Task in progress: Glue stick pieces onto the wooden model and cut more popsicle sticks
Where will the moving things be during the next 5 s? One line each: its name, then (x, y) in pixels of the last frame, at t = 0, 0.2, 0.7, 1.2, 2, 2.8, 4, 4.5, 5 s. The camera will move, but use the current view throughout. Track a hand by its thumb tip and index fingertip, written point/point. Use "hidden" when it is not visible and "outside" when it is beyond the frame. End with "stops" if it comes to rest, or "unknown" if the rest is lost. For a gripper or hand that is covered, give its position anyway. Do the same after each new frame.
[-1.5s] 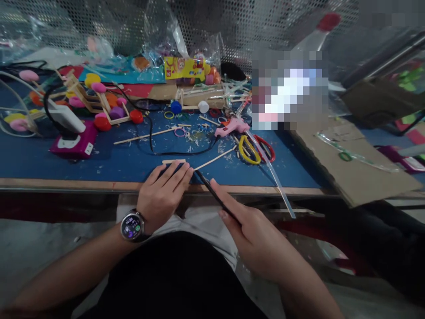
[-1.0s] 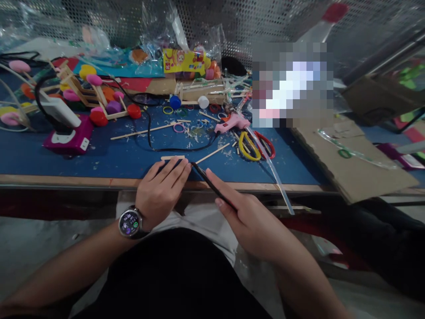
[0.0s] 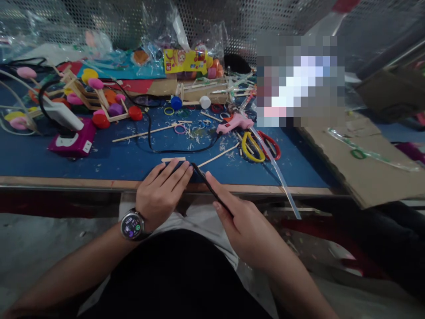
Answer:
red utility knife: (214, 191) (214, 194) (214, 193) (212, 187) (213, 188) (216, 193) (210, 184) (233, 196) (267, 156)
long thin wooden stick: (216, 157) (215, 159) (214, 158) (212, 155) (212, 156) (215, 158) (207, 151) (207, 152) (202, 154)
left hand: (182, 182)/(195, 168) (181, 183)/(196, 169) (182, 183)/(194, 168) (182, 183)/(193, 167) (182, 182)/(193, 166) (182, 183)/(193, 168) (182, 183)/(195, 167) (180, 185)/(195, 167) (182, 173)/(183, 172)
right hand: (216, 201)/(205, 171) (219, 206)/(207, 176) (218, 207)/(207, 176) (213, 195)/(201, 165) (216, 196)/(203, 167) (219, 204)/(207, 173) (210, 191)/(200, 163) (235, 209)/(225, 177) (260, 172)/(252, 154)

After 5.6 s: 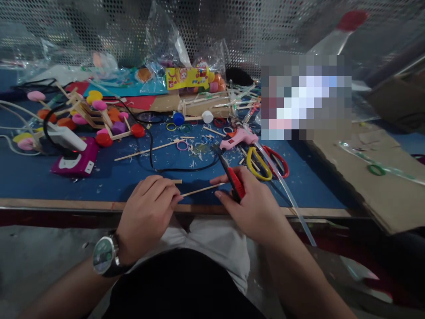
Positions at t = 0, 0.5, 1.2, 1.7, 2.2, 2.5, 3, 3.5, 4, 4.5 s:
red utility knife: (233, 180) (227, 180) (267, 64) (224, 134) (214, 149) (209, 158) (203, 153) hidden hidden hidden
long thin wooden stick: (203, 190) (204, 193) (210, 97) (202, 132) (196, 102) (204, 112) (198, 147) (196, 155) stops
left hand: (179, 195)/(179, 196) (184, 194)/(182, 197) (176, 118)/(176, 131) (177, 139)/(178, 149) (171, 122)/(172, 136) (175, 128)/(175, 141) (188, 147)/(180, 159) (191, 154)/(179, 165) (193, 151)/(179, 165) (192, 151)/(183, 165)
right hand: (220, 189)/(220, 180) (220, 187)/(218, 185) (248, 83)/(238, 91) (219, 129)/(210, 122) (207, 147)/(206, 143) (201, 165)/(201, 147) (202, 146)/(200, 144) (202, 150)/(201, 160) (205, 149)/(201, 161) (207, 149)/(200, 159)

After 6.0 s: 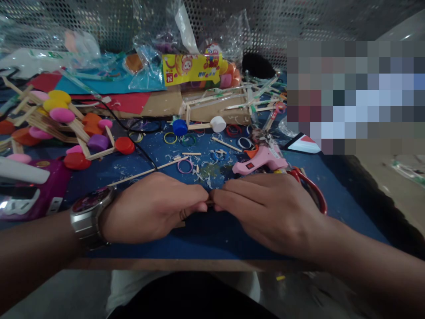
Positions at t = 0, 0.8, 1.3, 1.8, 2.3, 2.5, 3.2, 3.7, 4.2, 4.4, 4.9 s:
red utility knife: hidden hidden hidden hidden hidden hidden (227, 195) (228, 196) (234, 198) (234, 202) (231, 207)
long thin wooden stick: (212, 202) (213, 203) (213, 203) (215, 208) (215, 198) (216, 195) (229, 178) (226, 190) (251, 207) (251, 212) (248, 218)
short thin wooden stick piece: hidden hidden hidden hidden hidden hidden (204, 187) (194, 167) (193, 179) (193, 184) (191, 192)
left hand: (204, 203)/(188, 219) (206, 207)/(190, 220) (208, 209)/(190, 220) (210, 212)/(199, 223) (211, 205)/(194, 214) (211, 202)/(200, 209) (206, 190)/(203, 197) (188, 167)/(194, 176) (189, 183)/(197, 190) (200, 206)/(199, 199) (217, 229)/(193, 208)
right hand: (232, 199)/(216, 206) (235, 199)/(218, 208) (236, 198)/(218, 207) (236, 201)/(218, 212) (224, 197)/(218, 203) (226, 194)/(219, 200) (229, 182)/(221, 181) (222, 199)/(223, 195) (229, 206)/(212, 182) (231, 208)/(212, 184) (231, 211)/(208, 190)

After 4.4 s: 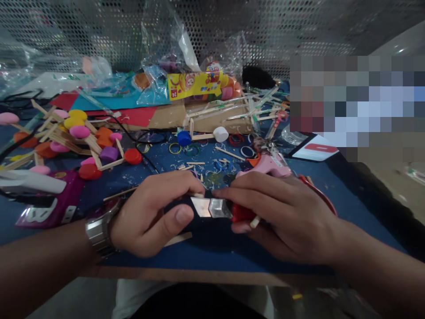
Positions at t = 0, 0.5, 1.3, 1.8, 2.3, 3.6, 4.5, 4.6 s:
red utility knife: (238, 212) (236, 217) (236, 219) (236, 220) (235, 219) (238, 212) (235, 194) (231, 195)
long thin wooden stick: (255, 222) (253, 228) (255, 232) (257, 234) (255, 233) (257, 224) (248, 199) (243, 202)
short thin wooden stick piece: (199, 195) (197, 203) (197, 205) (198, 205) (199, 207) hidden (181, 194) (181, 194)
left hand: (205, 217)/(205, 209) (221, 239)/(199, 218) (212, 234)/(197, 223) (212, 235)/(197, 222) (212, 233)/(193, 229) (211, 217)/(187, 228) (203, 199)/(196, 191) (204, 198)/(201, 181)
right hand: (236, 218)/(217, 194) (236, 221)/(213, 200) (235, 225)/(212, 199) (237, 225)/(213, 200) (238, 223)/(213, 199) (237, 216)/(216, 194) (226, 199)/(217, 180) (225, 200)/(215, 182)

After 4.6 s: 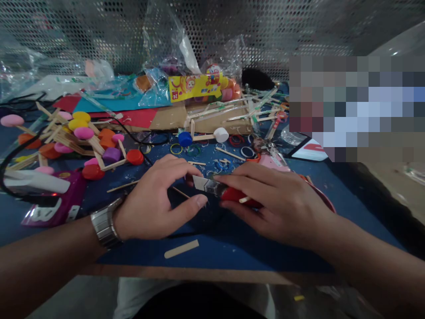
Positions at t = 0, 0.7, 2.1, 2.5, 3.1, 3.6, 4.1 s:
red utility knife: (232, 194) (228, 196) (223, 197) (223, 196) (227, 189) (231, 188) (236, 186)
long thin wooden stick: (244, 200) (237, 202) (234, 206) (234, 203) (237, 195) (242, 192) (248, 189)
left hand: (206, 196)/(202, 180) (200, 187)/(202, 189) (205, 188)/(203, 193) (206, 189)/(206, 192) (194, 177)/(192, 183) (187, 159)/(176, 174) (186, 165)/(188, 147)
right hand: (226, 198)/(216, 181) (227, 198)/(214, 184) (227, 197)/(214, 183) (225, 197)/(214, 185) (225, 192)/(217, 176) (225, 191)/(220, 174) (226, 188)/(222, 174)

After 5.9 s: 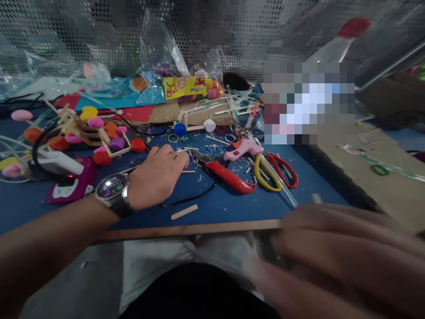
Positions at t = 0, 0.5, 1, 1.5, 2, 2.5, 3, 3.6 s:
long thin wooden stick: hidden (198, 220) (189, 192) (191, 198) (194, 204) (187, 212) (190, 214) (197, 216)
short thin wooden stick piece: (186, 172) (186, 172) (163, 178) (179, 200) (176, 203) (173, 210) stops
left hand: (175, 168)/(181, 171) (179, 168)/(183, 169) (145, 183)/(154, 186) (165, 204)/(172, 203) (167, 200)/(176, 199) (167, 211)/(177, 206) (168, 210)/(172, 210) (162, 204)/(163, 208)
right hand: (253, 268)/(225, 262) (194, 211)/(186, 208) (189, 190)/(187, 191) (194, 188)/(184, 180) (192, 204)/(182, 203) (191, 208)/(181, 212) (190, 223)/(185, 227) (186, 225)/(181, 225)

